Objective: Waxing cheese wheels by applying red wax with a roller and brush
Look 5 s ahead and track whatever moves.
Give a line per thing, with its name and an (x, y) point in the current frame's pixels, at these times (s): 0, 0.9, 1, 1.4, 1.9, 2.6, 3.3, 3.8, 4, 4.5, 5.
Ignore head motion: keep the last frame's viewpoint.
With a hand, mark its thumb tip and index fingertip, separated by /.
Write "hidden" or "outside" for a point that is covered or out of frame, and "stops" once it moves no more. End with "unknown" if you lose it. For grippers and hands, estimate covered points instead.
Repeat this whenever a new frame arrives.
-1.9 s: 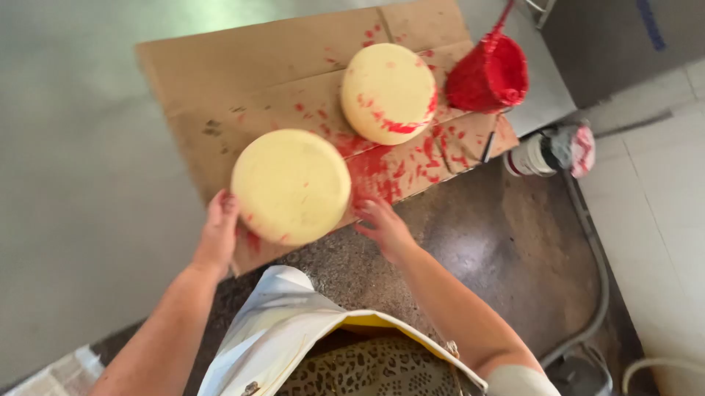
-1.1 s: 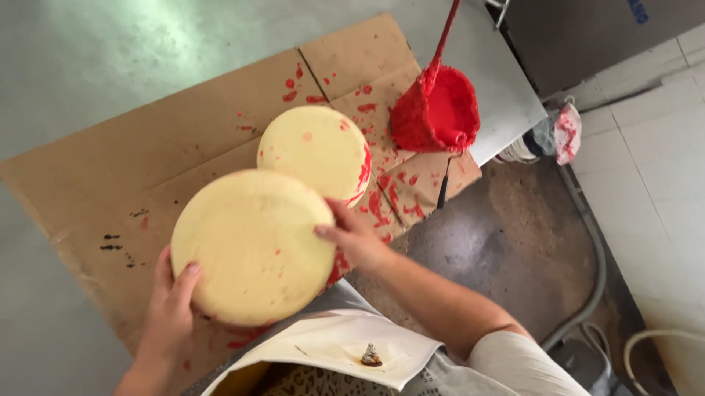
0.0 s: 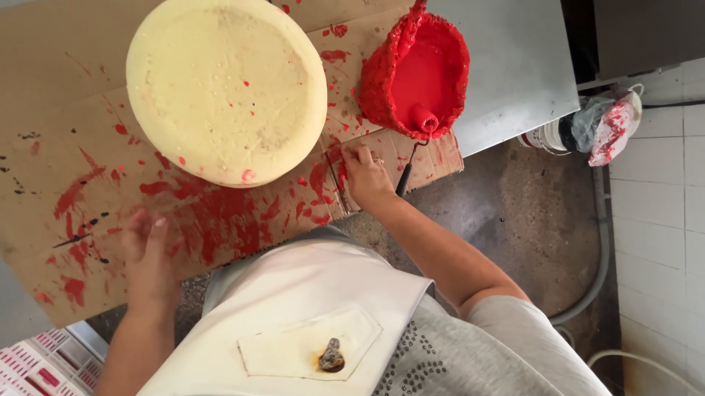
left hand: (159, 221)/(144, 213) (177, 257)/(163, 246) (184, 254)/(170, 241) (187, 252)/(173, 239) (183, 258)/(168, 247) (192, 257)/(177, 245) (189, 256)/(176, 244) (195, 259)/(181, 248) (189, 264)/(175, 253) (175, 263)/(164, 250) (160, 230)/(145, 215)
right hand: (352, 172)/(344, 150) (361, 175)/(347, 154) (361, 190)/(348, 167) (365, 182)/(347, 182) (342, 187)/(329, 166) (336, 186)/(318, 164) (329, 197)/(317, 176) (317, 198)/(306, 185) (331, 195)/(313, 190) (322, 235)/(314, 198) (410, 186)/(423, 181)

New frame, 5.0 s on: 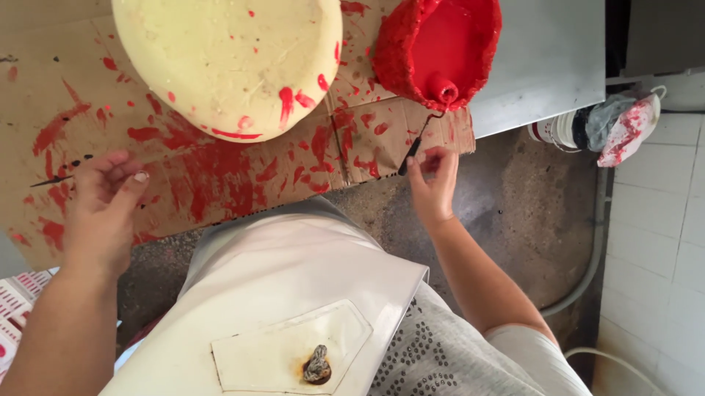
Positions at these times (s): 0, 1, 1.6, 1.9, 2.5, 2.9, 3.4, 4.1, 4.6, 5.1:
small red wax roller with black handle: (446, 95) (454, 87) (483, 48) (458, 43) (451, 15) (450, 16) (448, 10) (493, 23) (505, 40) (481, 40)
left hand: (137, 176)/(121, 158) (188, 224)/(159, 204) (191, 224)/(161, 203) (191, 225)/(158, 203) (194, 222)/(161, 203) (194, 222)/(161, 201) stops
right hand: (412, 160)/(427, 156) (454, 145)/(446, 142) (487, 121)/(472, 120) (472, 111)/(460, 114) (457, 88)/(445, 93) (458, 89)/(447, 91) (456, 83)/(447, 87) (497, 98)/(471, 103) (503, 111)/(488, 116) (488, 115)/(482, 111)

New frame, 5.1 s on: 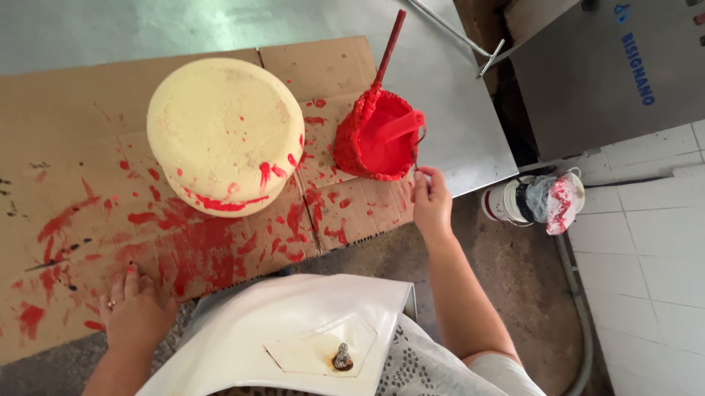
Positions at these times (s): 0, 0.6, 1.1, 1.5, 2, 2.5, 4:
small red wax roller with black handle: (401, 126) (393, 130) (408, 130) (347, 119) (277, 94) (321, 138) (286, 171)
left hand: (176, 300)/(147, 279) (178, 298)/(151, 282) (179, 298)/(150, 280) (179, 301)/(152, 281) (168, 306)/(154, 283) (116, 235)/(107, 204) (175, 88)/(162, 74)
right hand: (419, 175)/(416, 174) (412, 179)/(410, 178) (420, 180)/(414, 181) (383, 175)/(366, 171) (326, 157)/(325, 142) (345, 192)/(329, 200) (320, 203)/(310, 218)

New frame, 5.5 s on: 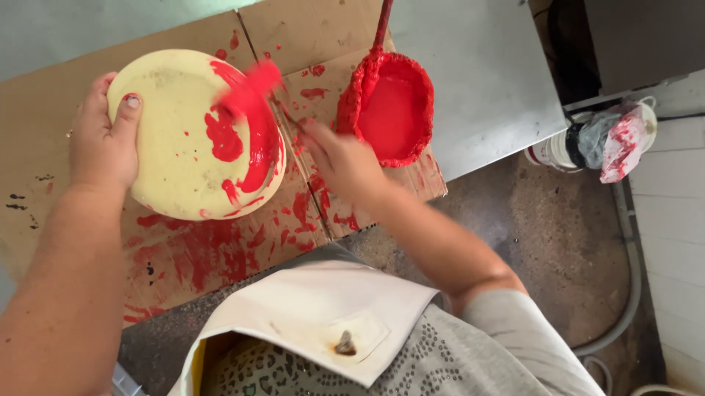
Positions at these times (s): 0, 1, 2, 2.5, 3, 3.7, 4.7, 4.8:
pale yellow cheese wheel: (193, 134) (180, 134) (188, 133) (185, 136) (182, 132) (181, 139) stops
small red wax roller with black handle: (251, 89) (272, 114) (279, 95) (265, 81) (256, 69) (189, 35) (272, 147) (275, 171)
left hand: (132, 100)/(119, 79) (113, 123)/(90, 113) (121, 120)/(89, 111) (147, 160)/(104, 162) (106, 118)/(97, 123) (119, 137)/(95, 134) (117, 151)/(94, 153) (120, 155)/(102, 157)
right hand: (306, 145)/(303, 132) (308, 166)/(298, 174) (308, 149)/(296, 164) (302, 137)/(290, 143) (298, 124)/(286, 135) (254, 63)/(264, 84) (306, 203)/(306, 187) (310, 216)/(306, 213)

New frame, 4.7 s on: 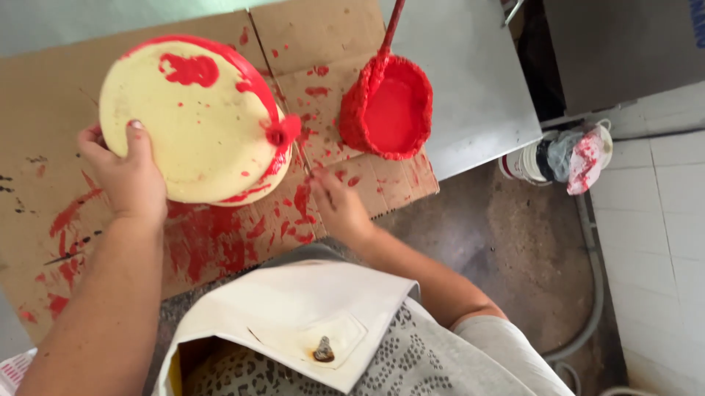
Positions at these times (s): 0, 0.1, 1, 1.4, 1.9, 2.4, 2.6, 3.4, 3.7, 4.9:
pale yellow cheese wheel: (187, 119) (191, 121) (195, 118) (196, 124) (199, 122) (199, 121) (196, 120) (200, 116) (210, 123) (209, 126)
small red wax roller with black handle: (283, 132) (282, 158) (279, 80) (216, 25) (280, 107) (275, 90) (285, 118) (289, 85) (301, 145) (295, 131)
left hand: (131, 126)/(106, 128) (133, 131)/(113, 133) (153, 140)/(118, 148) (160, 141)/(120, 149) (164, 141)/(123, 149) (158, 143)/(118, 147) (150, 148)/(121, 151) (136, 122)/(111, 119) (172, 153)/(143, 162) (187, 167)/(150, 178)
right hand: (315, 186)/(313, 173) (316, 202)/(309, 200) (315, 136)/(312, 130) (282, 64)/(282, 59) (329, 158)/(327, 142) (309, 148)/(309, 132) (328, 164)/(322, 140) (317, 147)/(310, 146) (332, 194)/(328, 184) (349, 169)/(348, 152)

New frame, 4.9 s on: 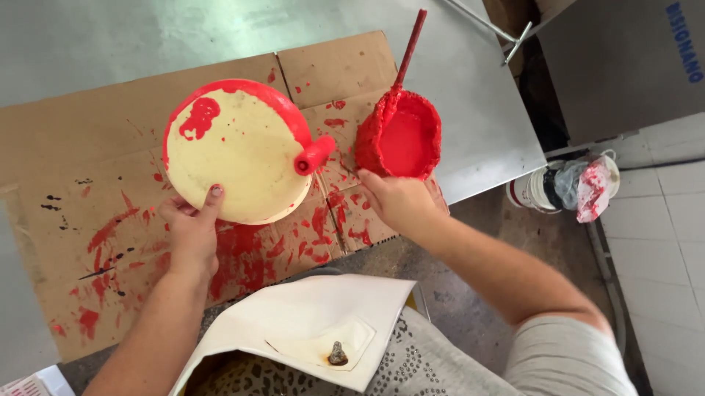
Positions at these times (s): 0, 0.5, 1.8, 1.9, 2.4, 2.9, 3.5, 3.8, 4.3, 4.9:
pale yellow cheese wheel: (238, 151) (235, 151) (238, 152) (240, 150) (238, 150) (239, 146) (238, 146) (239, 151) (248, 145) (258, 141)
small red wax roller with black handle: (315, 155) (323, 152) (314, 173) (319, 165) (313, 136) (313, 166) (312, 161) (260, 77) (336, 161) (356, 159)
left hand: (217, 187)/(181, 197) (208, 188)/(183, 191) (229, 184)/(203, 198) (233, 191)/(205, 205) (273, 228)/(254, 191) (270, 217)/(249, 187) (267, 218)/(246, 187) (267, 218)/(247, 186) (275, 215)/(261, 168) (286, 213)/(257, 169)
right hand: (363, 190)/(362, 174) (335, 204)/(330, 208) (350, 218)/(350, 203) (356, 208)/(353, 194) (355, 182)/(345, 162) (353, 212)/(347, 198) (357, 211)/(349, 194) (316, 123)/(304, 107) (363, 210)/(356, 199) (380, 208)/(367, 202)

